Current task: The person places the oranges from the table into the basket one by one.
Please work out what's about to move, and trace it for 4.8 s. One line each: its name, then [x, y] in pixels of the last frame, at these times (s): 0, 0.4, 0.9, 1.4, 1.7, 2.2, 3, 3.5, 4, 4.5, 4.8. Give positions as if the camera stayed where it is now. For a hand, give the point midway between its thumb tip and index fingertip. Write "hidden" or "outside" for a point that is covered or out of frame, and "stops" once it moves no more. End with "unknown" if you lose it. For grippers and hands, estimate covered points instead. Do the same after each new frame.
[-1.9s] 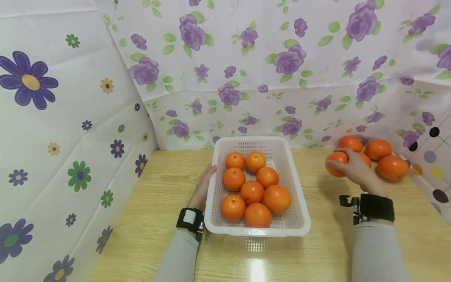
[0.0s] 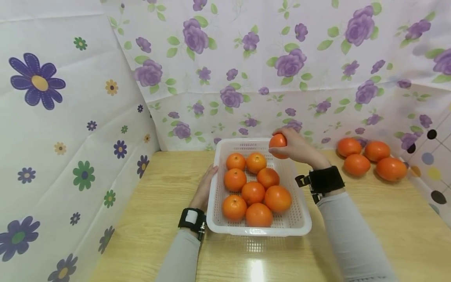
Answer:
orange: [280, 146] [275, 147] [274, 153] [275, 158] stops
right hand: [268, 142] [262, 144] [260, 152] [261, 158] [260, 157] [263, 148] [271, 140] [284, 137] [298, 137] [317, 137] [329, 140]

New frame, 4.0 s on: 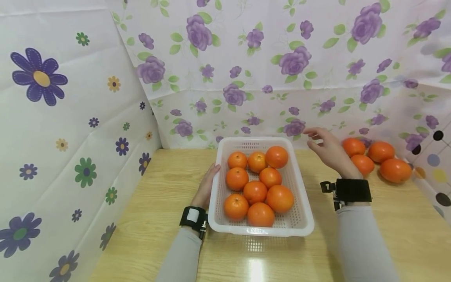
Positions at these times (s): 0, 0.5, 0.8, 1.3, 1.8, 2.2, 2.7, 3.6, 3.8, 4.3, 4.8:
orange: [362, 165] [362, 165] [362, 165] [362, 165] [362, 165] [360, 164] [358, 165] [360, 164] [359, 163] [350, 158] [337, 155]
right hand: [301, 137] [321, 137] [334, 140] [352, 143] [354, 146] [351, 153] [347, 160] [348, 158] [346, 155] [337, 151] [323, 149]

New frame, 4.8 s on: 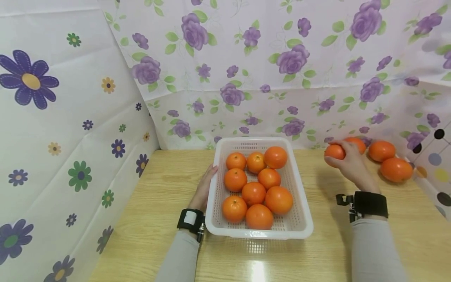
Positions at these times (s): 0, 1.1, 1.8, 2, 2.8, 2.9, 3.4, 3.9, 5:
orange: [336, 156] [328, 148] [304, 139] [295, 139] [267, 145] [265, 145] [257, 150] [251, 161] [251, 167]
right hand: [322, 149] [313, 143] [290, 136] [281, 137] [254, 145] [253, 145] [245, 151] [239, 163] unknown

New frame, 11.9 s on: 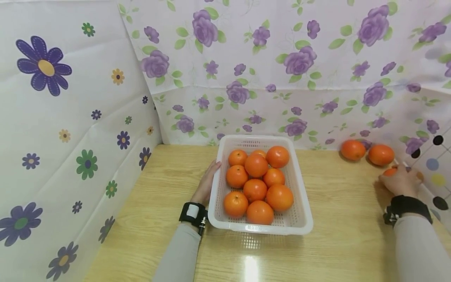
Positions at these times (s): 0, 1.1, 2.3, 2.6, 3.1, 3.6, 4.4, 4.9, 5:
orange: [396, 177] [378, 165] [349, 160] [336, 159] [322, 155] [316, 146] [294, 142] [277, 147] [273, 148]
right hand: [382, 173] [365, 155] [338, 152] [324, 152] [309, 150] [302, 141] [281, 140] [264, 146] [260, 149]

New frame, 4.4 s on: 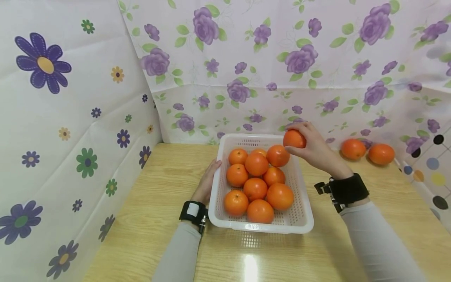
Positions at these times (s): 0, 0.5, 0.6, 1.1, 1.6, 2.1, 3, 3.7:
orange: [295, 141] [278, 146] [273, 147] [252, 162] [238, 175] [234, 178] stops
right hand: [281, 139] [265, 145] [260, 148] [238, 163] [225, 177] [222, 182] [242, 159] [297, 134]

